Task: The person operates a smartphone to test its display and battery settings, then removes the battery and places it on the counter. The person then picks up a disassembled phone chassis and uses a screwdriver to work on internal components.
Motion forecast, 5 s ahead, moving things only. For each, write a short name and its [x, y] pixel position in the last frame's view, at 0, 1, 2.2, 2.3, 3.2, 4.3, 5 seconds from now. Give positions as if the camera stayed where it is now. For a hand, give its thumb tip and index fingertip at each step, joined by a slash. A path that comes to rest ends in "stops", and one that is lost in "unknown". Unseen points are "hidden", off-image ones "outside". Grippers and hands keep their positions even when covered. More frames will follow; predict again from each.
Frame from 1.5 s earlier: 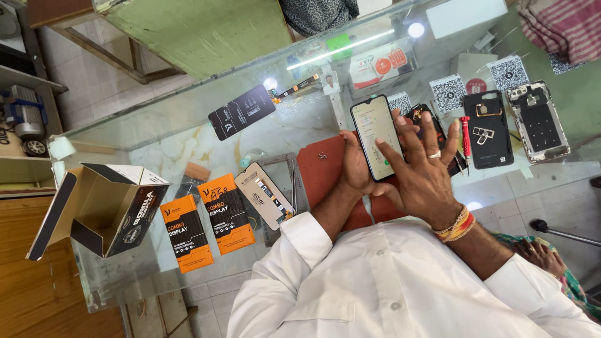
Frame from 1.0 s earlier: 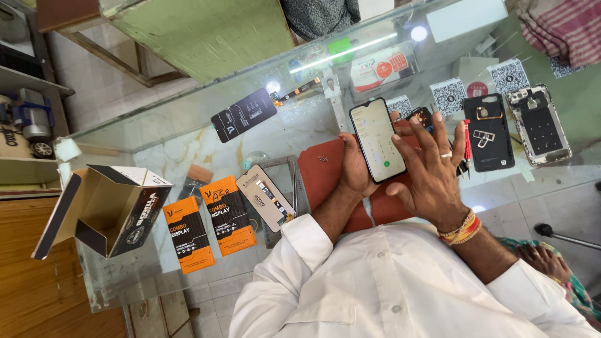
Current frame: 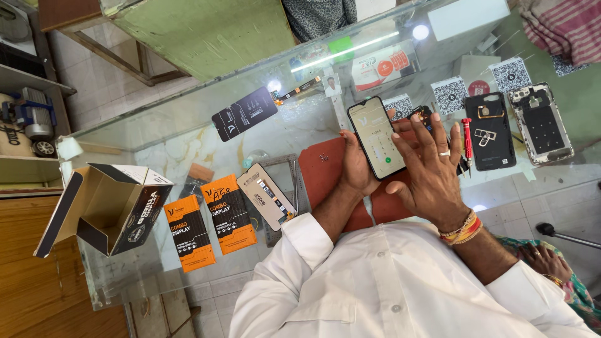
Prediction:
black smartphone with lit screen: [377, 138] [374, 136] [372, 129] [372, 128] [381, 132] [377, 129] [374, 126]
left hand: [337, 132]/[395, 111] [337, 131]/[387, 108] [339, 123]/[384, 104] [338, 121]/[381, 103] [338, 124]/[399, 108] [336, 119]/[393, 103] [330, 119]/[392, 102]
right hand: [387, 187]/[394, 136] [387, 188]/[395, 138] [382, 158]/[406, 146] [372, 142]/[393, 132] [413, 176]/[415, 133] [388, 161]/[393, 117] [388, 206]/[387, 161]

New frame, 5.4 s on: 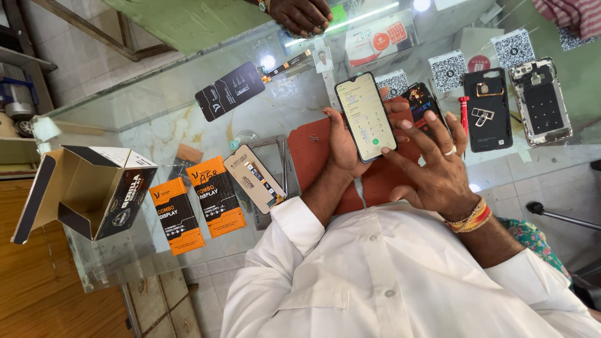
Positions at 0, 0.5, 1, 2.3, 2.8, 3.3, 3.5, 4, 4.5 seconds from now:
right hand: [384, 197]/[384, 151] [394, 195]/[396, 153] [383, 194]/[391, 154] [376, 191]/[400, 169] [373, 194]/[378, 156] [378, 177]/[401, 152] [369, 168]/[396, 141] [357, 155]/[384, 120] [374, 157]/[396, 113]

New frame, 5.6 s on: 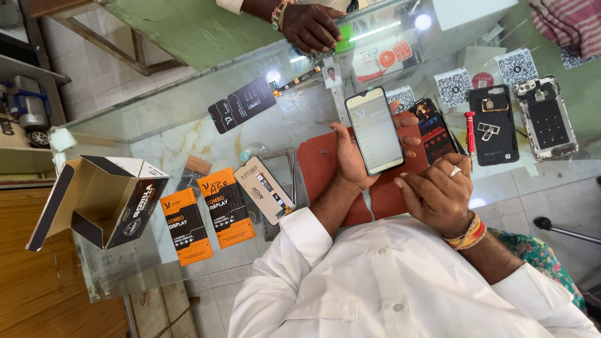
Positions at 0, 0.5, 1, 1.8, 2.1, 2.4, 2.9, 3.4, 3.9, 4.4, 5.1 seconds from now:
right hand: [397, 176]/[406, 177] [412, 170]/[414, 168] [370, 190]/[383, 157] [369, 194]/[377, 157] [368, 192]/[375, 154] [369, 190]/[377, 153] [376, 185]/[384, 149] [382, 181]/[392, 146] [385, 180]/[397, 145] [391, 175]/[405, 142] [376, 199]/[380, 160]

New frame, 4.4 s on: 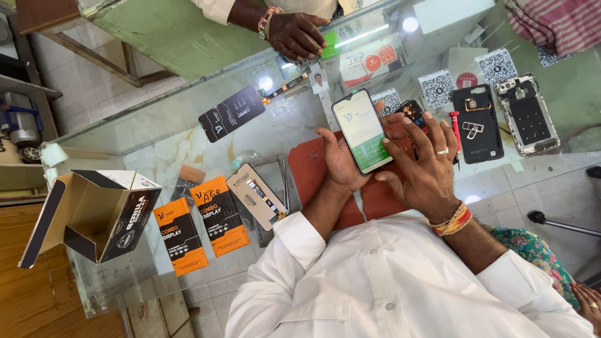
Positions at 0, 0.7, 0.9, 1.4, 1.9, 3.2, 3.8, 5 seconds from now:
right hand: [374, 175]/[386, 143] [360, 200]/[363, 162] [362, 198]/[365, 160] [365, 193]/[371, 158] [369, 191]/[375, 155] [373, 196]/[380, 161] [367, 199]/[372, 163] [373, 194]/[380, 158]

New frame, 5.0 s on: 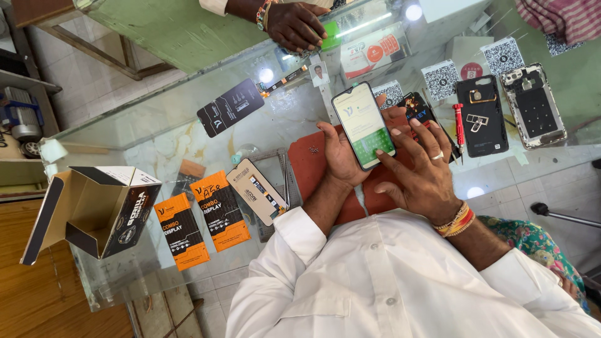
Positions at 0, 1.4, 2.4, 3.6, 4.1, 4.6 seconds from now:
right hand: [371, 189]/[379, 153] [383, 177]/[394, 146] [382, 172]/[393, 140] [381, 174]/[391, 142] [384, 190]/[395, 161] [376, 198]/[384, 168]

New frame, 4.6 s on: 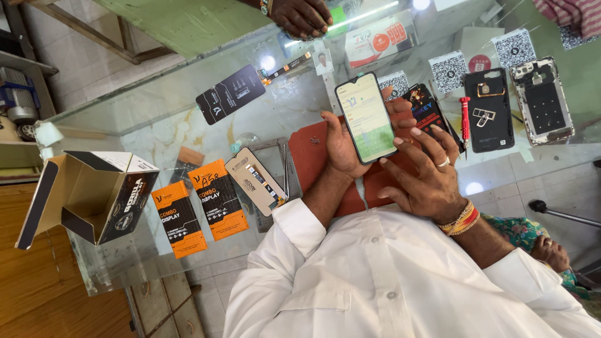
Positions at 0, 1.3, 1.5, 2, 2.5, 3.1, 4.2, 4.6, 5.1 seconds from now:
black smartphone with lit screen: [366, 118] [365, 120] [365, 120] [365, 120] [369, 120] [368, 121] [377, 125] [376, 126] [374, 132]
left hand: [317, 113]/[388, 93] [318, 115]/[389, 94] [319, 115]/[388, 95] [318, 117]/[387, 95] [319, 115]/[391, 93] [319, 116]/[391, 94] [330, 114]/[391, 100] [329, 116]/[400, 96] [325, 119]/[407, 99]
right hand: [375, 194]/[384, 163] [368, 201]/[372, 166] [367, 199]/[373, 166] [367, 200]/[373, 166] [386, 190]/[398, 159] [383, 189]/[394, 157] [369, 155]/[394, 118] [382, 188]/[402, 166] [373, 221]/[393, 205]

